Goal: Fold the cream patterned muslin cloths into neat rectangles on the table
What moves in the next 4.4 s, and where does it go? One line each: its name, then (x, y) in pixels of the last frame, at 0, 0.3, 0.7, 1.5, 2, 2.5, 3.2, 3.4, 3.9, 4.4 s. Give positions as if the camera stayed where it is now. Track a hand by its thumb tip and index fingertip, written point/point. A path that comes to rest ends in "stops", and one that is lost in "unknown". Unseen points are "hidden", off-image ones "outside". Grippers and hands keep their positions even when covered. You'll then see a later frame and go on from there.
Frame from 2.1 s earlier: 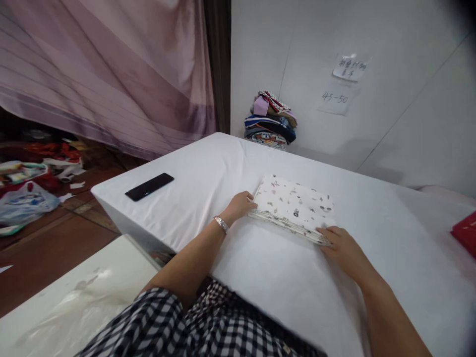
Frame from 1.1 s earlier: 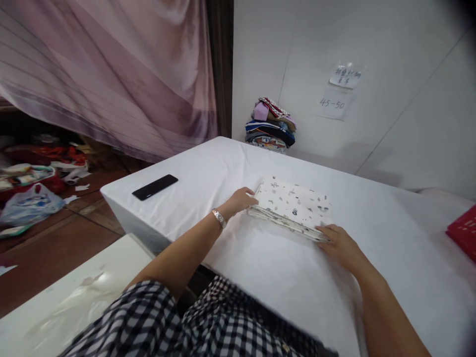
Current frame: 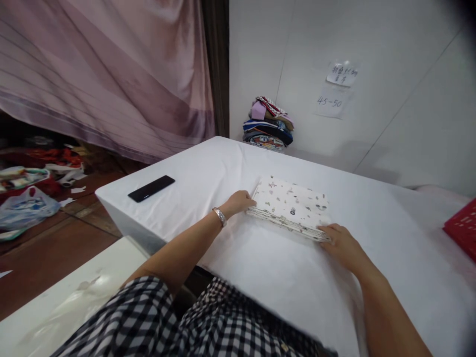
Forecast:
left hand: (255, 205)/(250, 204) (257, 205)/(251, 206) (259, 204)/(251, 205) (263, 198)/(252, 200) (258, 207)/(248, 209) (258, 207)/(249, 209) (256, 206)/(250, 208) (256, 206)/(250, 208) (275, 195)/(272, 183) (275, 197)/(271, 186)
right hand: (325, 242)/(317, 229) (325, 242)/(316, 229) (324, 241)/(316, 231) (324, 241)/(317, 232) (329, 238)/(320, 233) (334, 236)/(327, 229) (329, 229)/(338, 241) (325, 232)/(334, 243) (305, 201)/(307, 192) unknown

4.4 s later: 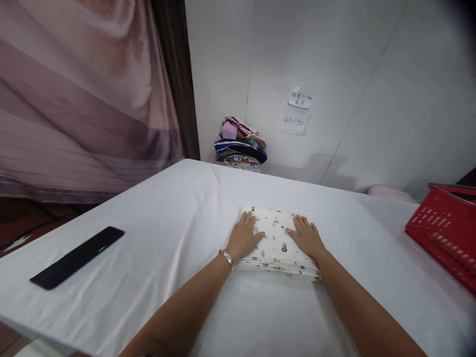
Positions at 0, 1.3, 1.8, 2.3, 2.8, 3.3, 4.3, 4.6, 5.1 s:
cream patterned muslin cloth: (276, 241) (279, 240) (280, 238) (274, 242) (272, 241) (273, 242) (277, 238) (274, 238) (265, 228)
left hand: (263, 233)/(256, 217) (242, 209)/(250, 206) (241, 209)/(245, 205) (242, 208)/(244, 209) (243, 208)/(245, 209) (242, 206)/(244, 207) (244, 204)/(244, 206) (253, 210)/(246, 205) (243, 199)/(240, 192)

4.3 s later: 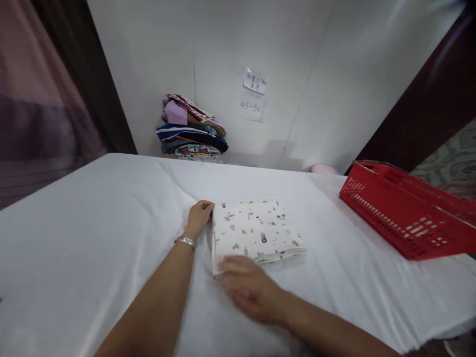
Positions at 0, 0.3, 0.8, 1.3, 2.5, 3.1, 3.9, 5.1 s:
cream patterned muslin cloth: (254, 230) (252, 231) (241, 223) (239, 222) (242, 223) stops
left hand: (214, 204)/(214, 205) (225, 208)/(215, 203) (212, 198)/(206, 191) (210, 201)/(202, 192) (247, 244)/(245, 241) (245, 242)/(246, 243) stops
right hand: (234, 293)/(221, 281) (293, 231)/(294, 222) (281, 225)/(284, 207) (285, 224)/(280, 220) (277, 232)/(270, 230) (280, 231)/(273, 231) (280, 236)/(271, 232) (279, 232)/(272, 231)

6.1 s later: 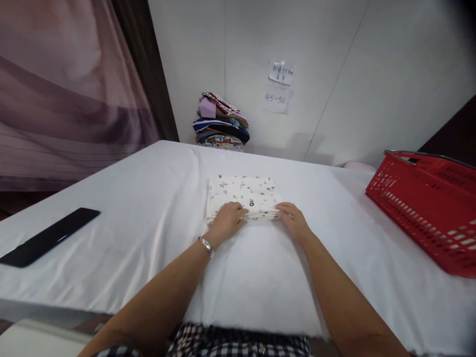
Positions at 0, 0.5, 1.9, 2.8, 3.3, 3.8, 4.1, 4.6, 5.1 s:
cream patterned muslin cloth: (244, 197) (245, 197) (257, 203) stops
left hand: (244, 220)/(248, 213) (242, 218)/(248, 214) (238, 216)/(240, 219) (230, 225)/(225, 233) (227, 222)/(224, 233) (224, 225)/(224, 232) (228, 230)/(226, 233) (231, 230)/(226, 235) (233, 230)/(226, 235)
right hand: (280, 213)/(276, 208) (288, 204)/(289, 216) (293, 208)/(295, 201) (234, 222)/(234, 227) (234, 225)/(231, 228) (232, 229)/(230, 227) (233, 227)/(231, 227) stops

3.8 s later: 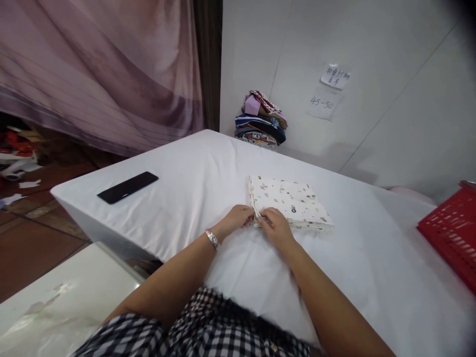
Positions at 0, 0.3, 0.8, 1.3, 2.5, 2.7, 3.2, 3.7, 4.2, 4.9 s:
left hand: (252, 214)/(252, 221) (256, 219)/(253, 222) (260, 220)/(254, 223) (261, 220)/(254, 223) (257, 216)/(254, 222) (256, 218)/(254, 223) (255, 217)/(252, 223) (254, 214)/(250, 220) (258, 219)/(249, 222) (253, 218)/(248, 220)

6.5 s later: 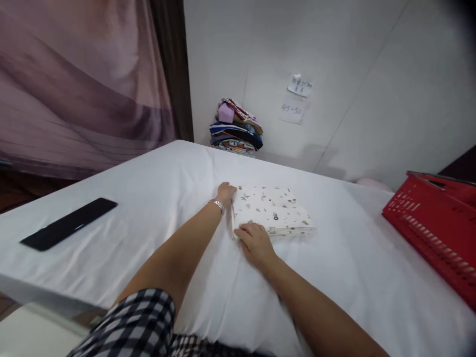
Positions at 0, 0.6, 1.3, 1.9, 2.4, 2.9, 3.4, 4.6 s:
left hand: (237, 189)/(232, 184) (241, 187)/(237, 182) (254, 233)/(256, 222) (252, 233)/(256, 222) (251, 233)/(256, 222) (250, 233)/(255, 222) (249, 234)/(256, 223) (251, 239)/(257, 226)
right hand: (243, 239)/(234, 232) (243, 236)/(233, 226) (286, 237)/(282, 225) (313, 231)/(314, 222) (314, 227)/(311, 224) (314, 230)/(311, 226) (276, 209)/(278, 194) (239, 200)/(240, 190)

